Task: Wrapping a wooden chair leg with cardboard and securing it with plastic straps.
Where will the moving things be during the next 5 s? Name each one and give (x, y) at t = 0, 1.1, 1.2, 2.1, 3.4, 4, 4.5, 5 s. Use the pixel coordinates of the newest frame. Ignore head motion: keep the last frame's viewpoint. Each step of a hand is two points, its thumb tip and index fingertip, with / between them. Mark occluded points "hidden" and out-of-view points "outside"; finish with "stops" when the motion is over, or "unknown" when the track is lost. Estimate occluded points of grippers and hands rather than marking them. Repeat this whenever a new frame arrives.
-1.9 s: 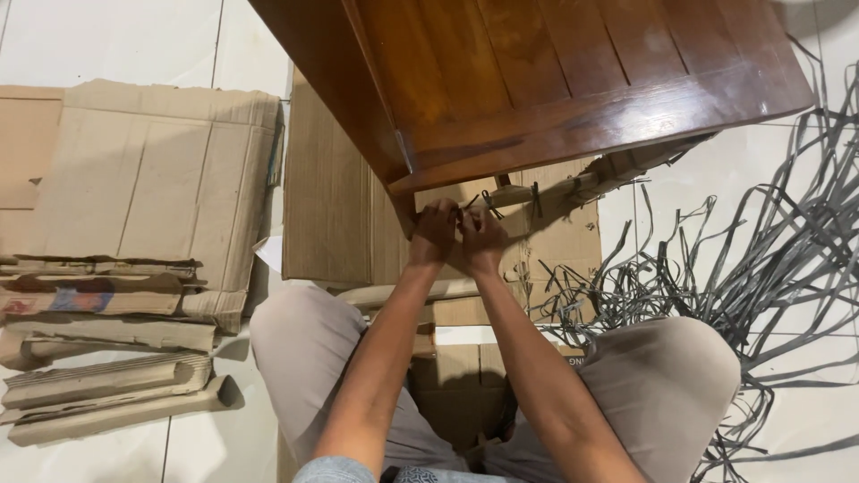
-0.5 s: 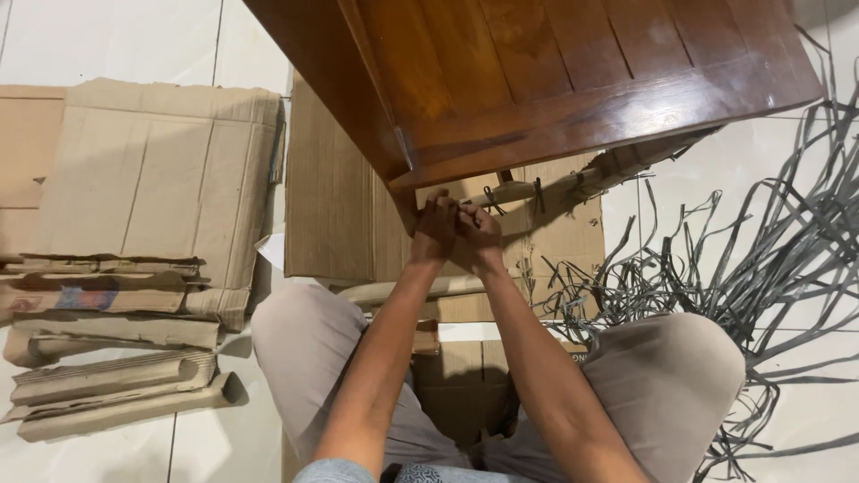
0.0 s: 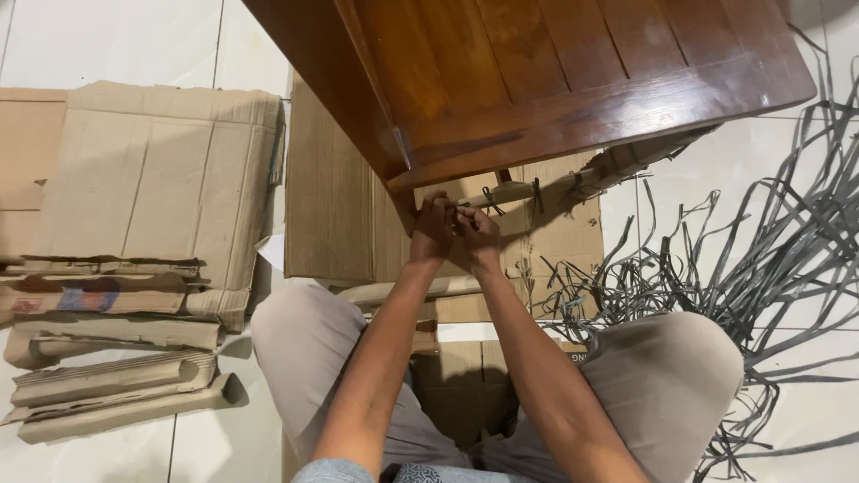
wooden chair: (534, 78) (534, 78) (534, 78) (534, 78) (530, 63) (515, 72) (504, 91) (492, 115)
narrow rolled cardboard tube: (434, 286) (434, 286) (434, 286) (434, 286) (434, 286) (434, 286) (434, 286) (489, 313)
short black plastic strap: (455, 207) (453, 215) (454, 216) (445, 215) (493, 228) stops
left hand: (452, 209)/(451, 206) (450, 203)/(450, 208) (448, 215)/(452, 208) (437, 206)/(435, 206) (436, 162)/(407, 130) (473, 205)/(431, 168) (500, 222)/(465, 189) (429, 259)/(429, 241)
right hand: (459, 214)/(456, 208) (449, 234)/(449, 231) (450, 241)/(449, 230) (517, 200)/(508, 196) (596, 77)/(651, 55) (629, 97)/(654, 54) (659, 103)/(631, 96) (494, 317)/(487, 298)

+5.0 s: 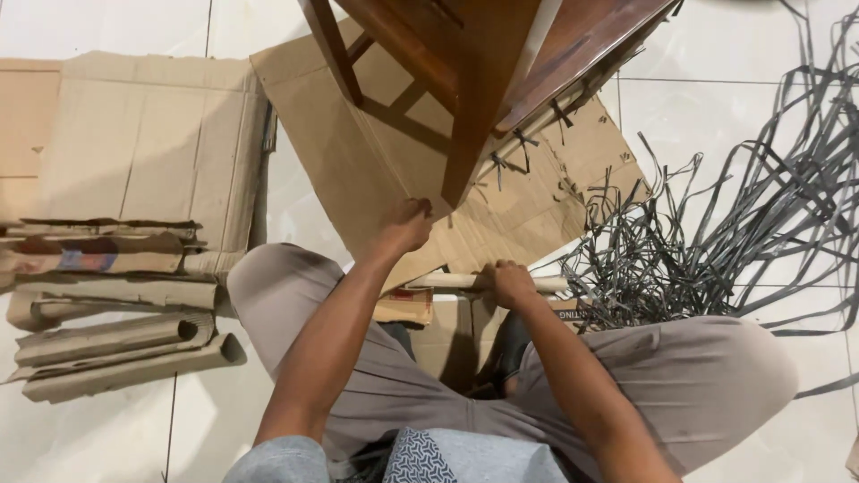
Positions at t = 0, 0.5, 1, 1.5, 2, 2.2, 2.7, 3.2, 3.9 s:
narrow rolled cardboard tube: (486, 283) (414, 299) (333, 307) (318, 289) (286, 312) (278, 317) (289, 304) (275, 307) (250, 311)
curved cardboard strip with print: (392, 307) (392, 307) (392, 307) (392, 307) (392, 307) (392, 307) hidden hidden (283, 314)
left hand: (427, 228)/(427, 211) (398, 240)/(402, 234) (382, 270)/(384, 267) (353, 277)/(353, 263) (354, 256)/(353, 251) (372, 249)/(369, 240) (389, 251)/(385, 257) (403, 258)/(399, 261) (320, 266)/(327, 254)
right hand: (492, 290)/(485, 272) (435, 310)/(426, 295) (377, 324)/(369, 309) (361, 310)/(360, 292) (370, 327)/(368, 307) (361, 329)/(353, 313) (386, 312)/(383, 302) (404, 302)/(404, 297) (380, 334)/(374, 326)

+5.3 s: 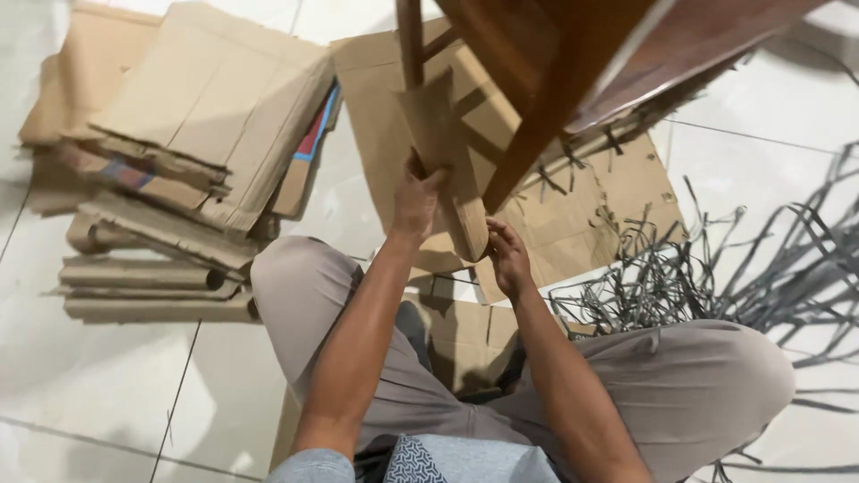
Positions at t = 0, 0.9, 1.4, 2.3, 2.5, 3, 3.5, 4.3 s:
curved cardboard strip with print: (444, 168) (503, 172) (506, 164) (501, 175) (501, 175) (501, 175) (501, 175) (508, 175)
short black plastic strap: hidden hidden hidden hidden hidden (586, 299) (585, 228) (600, 184)
left hand: (454, 176)/(436, 144) (499, 184)/(490, 151) (511, 190)/(515, 144) (503, 246)/(482, 240) (520, 269)/(509, 254) (527, 278)/(527, 260) (576, 235)/(569, 232) (528, 178)/(500, 165)
right hand: (487, 234)/(483, 217) (518, 178)/(538, 155) (520, 176)/(529, 151) (534, 224)/(541, 216) (553, 260)/(556, 256) (582, 307)/(586, 309) (591, 243)/(593, 239) (599, 192)/(597, 200)

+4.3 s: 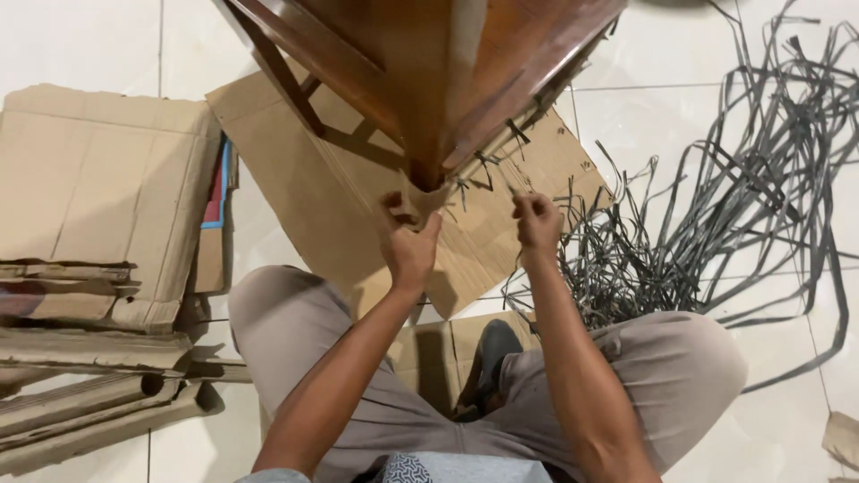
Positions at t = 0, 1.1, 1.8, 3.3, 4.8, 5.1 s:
short black plastic strap: (517, 185) (440, 187) (388, 182) (426, 220) (425, 216) (426, 210)
left hand: (440, 208)/(411, 199) (393, 169)/(407, 178) (385, 175)/(387, 180) (434, 224)/(429, 218) (417, 234)/(415, 232) (422, 216)/(416, 215)
right hand: (518, 194)/(519, 201) (396, 206)/(424, 200) (395, 199)/(419, 193) (435, 210)/(439, 215) (436, 220)/(432, 211) (442, 218)/(432, 212)

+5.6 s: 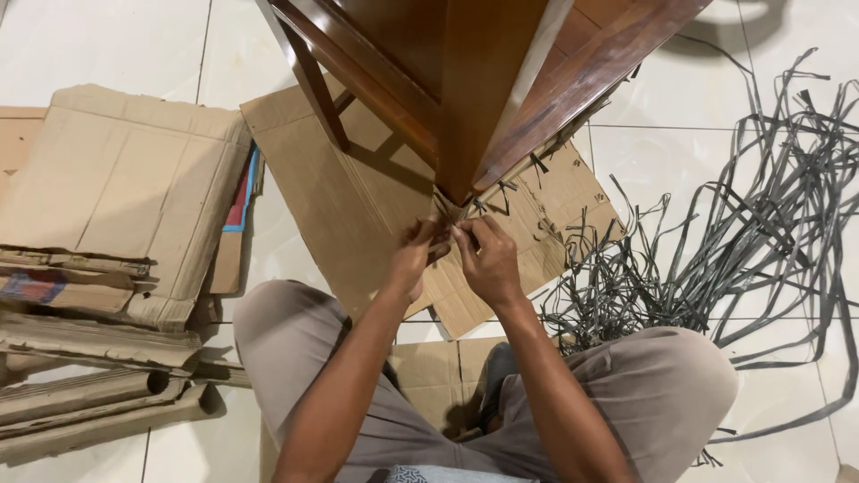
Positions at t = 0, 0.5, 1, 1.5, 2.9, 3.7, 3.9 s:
left hand: (433, 216)/(443, 226) (446, 226)/(442, 223) (442, 226)/(441, 229) (435, 218)/(435, 221) (432, 234)/(443, 225) (435, 221)/(443, 229) (418, 209)/(442, 220)
right hand: (456, 230)/(458, 229) (458, 231)/(454, 227) (459, 238)/(453, 230) (478, 227)/(479, 221) (470, 234)/(472, 233) (455, 232)/(450, 226) (455, 230)/(453, 224)

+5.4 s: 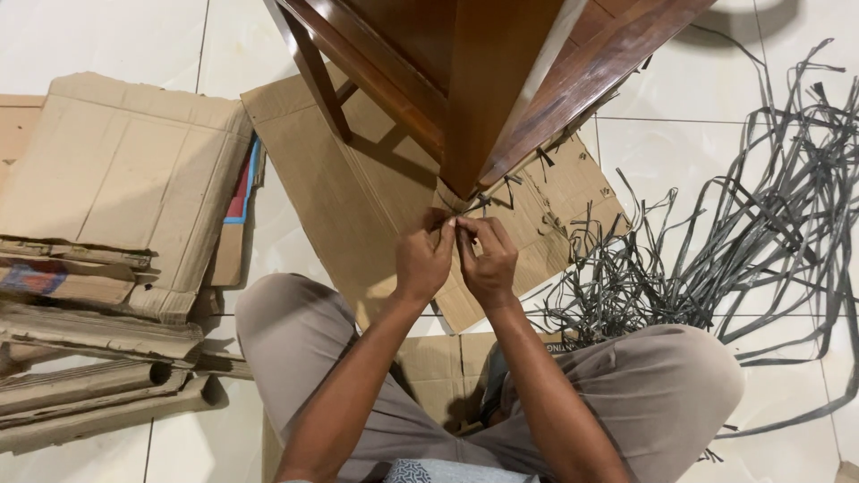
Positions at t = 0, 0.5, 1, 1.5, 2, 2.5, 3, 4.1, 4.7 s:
left hand: (450, 223)/(451, 221) (452, 226)/(452, 221) (447, 218)/(448, 217) (447, 212)/(445, 204) (459, 217)/(452, 221) (468, 220)/(462, 234) (495, 252)/(490, 260) (497, 311)/(495, 305) (497, 310)/(495, 304)
right hand: (462, 225)/(458, 220) (457, 230)/(453, 224) (455, 226)/(455, 221) (471, 227)/(475, 228) (471, 234)/(471, 232) (484, 259)/(481, 254) (511, 282)/(513, 279) (579, 318)/(580, 313) (570, 314)/(574, 311)

